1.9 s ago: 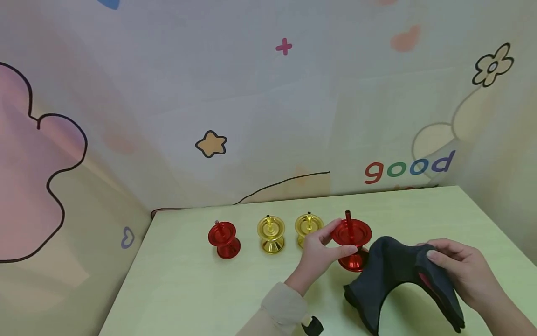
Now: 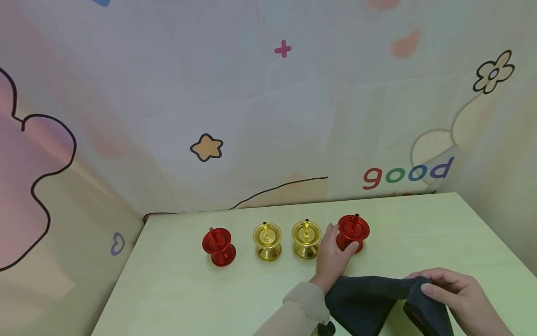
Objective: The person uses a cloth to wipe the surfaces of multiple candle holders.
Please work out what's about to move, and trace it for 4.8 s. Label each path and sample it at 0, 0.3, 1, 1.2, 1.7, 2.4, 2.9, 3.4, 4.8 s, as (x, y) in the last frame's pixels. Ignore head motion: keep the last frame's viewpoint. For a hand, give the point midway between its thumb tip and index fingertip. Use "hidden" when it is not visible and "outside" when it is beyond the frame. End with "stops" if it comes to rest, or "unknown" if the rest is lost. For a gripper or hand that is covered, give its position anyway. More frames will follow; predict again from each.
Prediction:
gold candle holder: (306, 239) (306, 239) (306, 239) (306, 239) (306, 239) (315, 260) (321, 274) (320, 273) (300, 268)
dark gray cloth: (389, 293) (386, 292) (379, 291) (378, 291) (379, 289) (380, 267) (365, 247) (351, 250) (366, 247)
left hand: (345, 229) (328, 244) (306, 226) (306, 227) (306, 229) (318, 249) (325, 261) (323, 259) (304, 252)
right hand: (410, 271) (407, 267) (398, 262) (397, 261) (398, 257) (400, 231) (370, 206) (343, 208) (372, 216)

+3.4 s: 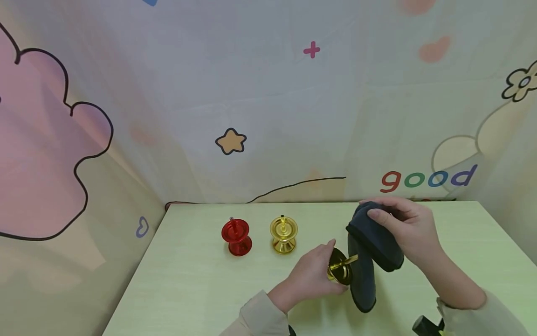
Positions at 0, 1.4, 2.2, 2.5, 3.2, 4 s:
gold candle holder: (337, 267) (318, 261) (305, 258) (305, 257) (298, 257) (300, 262)
dark gray cloth: (371, 245) (387, 243) (346, 286) (342, 280) (345, 272) (347, 247)
left hand: (339, 255) (321, 248) (308, 243) (307, 242) (300, 243) (303, 250)
right hand: (364, 205) (394, 214) (337, 251) (322, 263) (318, 280) (342, 236)

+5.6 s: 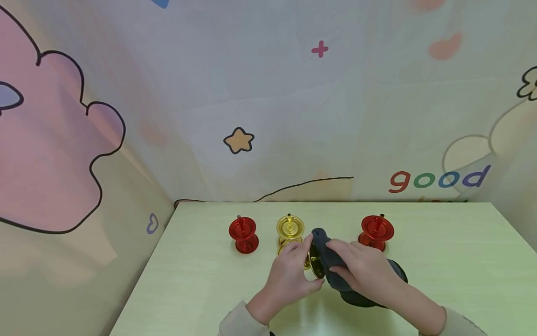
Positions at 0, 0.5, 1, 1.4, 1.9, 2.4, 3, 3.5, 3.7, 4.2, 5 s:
gold candle holder: (312, 259) (316, 266) (321, 258) (319, 268) (325, 262) (323, 264) (320, 270) (322, 262) (323, 264) (323, 268) (317, 261)
dark gray cloth: (348, 271) (360, 271) (369, 282) (373, 279) (373, 281) (371, 275) (372, 278) (371, 278) (372, 274) (372, 282) (374, 274)
left hand: (318, 251) (321, 255) (329, 254) (333, 259) (334, 252) (332, 252) (334, 258) (331, 249) (330, 251) (334, 258) (323, 248)
right hand: (323, 253) (324, 257) (333, 254) (333, 262) (336, 254) (334, 256) (334, 263) (334, 250) (336, 257) (336, 262) (349, 237)

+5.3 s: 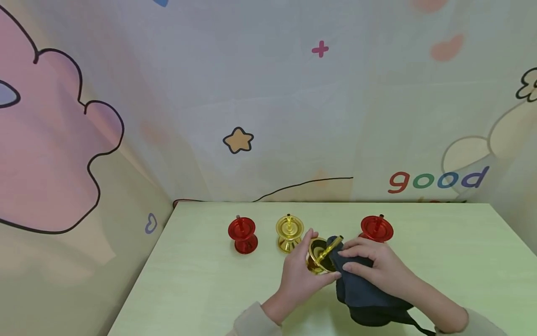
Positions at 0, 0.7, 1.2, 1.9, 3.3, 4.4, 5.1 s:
dark gray cloth: (367, 287) (342, 275) (349, 288) (352, 290) (359, 286) (356, 279) (352, 282)
right hand: (339, 254) (333, 248) (333, 252) (334, 254) (346, 245) (340, 242) (341, 237)

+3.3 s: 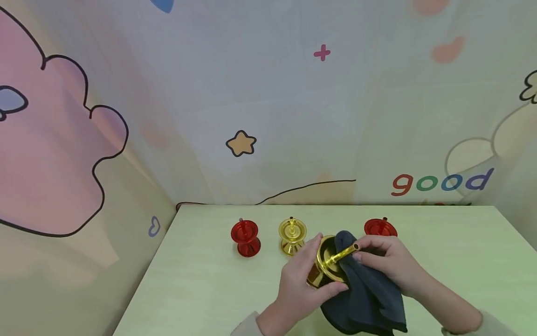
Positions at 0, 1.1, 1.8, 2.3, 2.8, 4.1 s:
dark gray cloth: (363, 289) (360, 282) (356, 285) (366, 289) (364, 277) (363, 279)
left hand: (333, 253) (330, 246) (334, 253) (334, 260) (331, 244) (322, 246)
right hand: (349, 248) (344, 244) (344, 240) (344, 245) (345, 233) (355, 234)

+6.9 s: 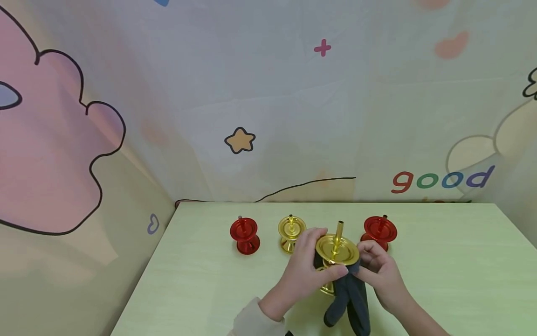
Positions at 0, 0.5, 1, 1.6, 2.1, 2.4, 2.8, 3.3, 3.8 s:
gold candle holder: (335, 259) (336, 267) (337, 260) (338, 271) (336, 258) (339, 273) (341, 261) (337, 257) (345, 264)
dark gray cloth: (350, 292) (353, 296) (357, 288) (363, 297) (356, 292) (364, 300) (366, 291) (359, 288) (369, 292)
right hand: (350, 253) (353, 256) (355, 248) (358, 253) (355, 250) (359, 256) (362, 248) (357, 247) (362, 245)

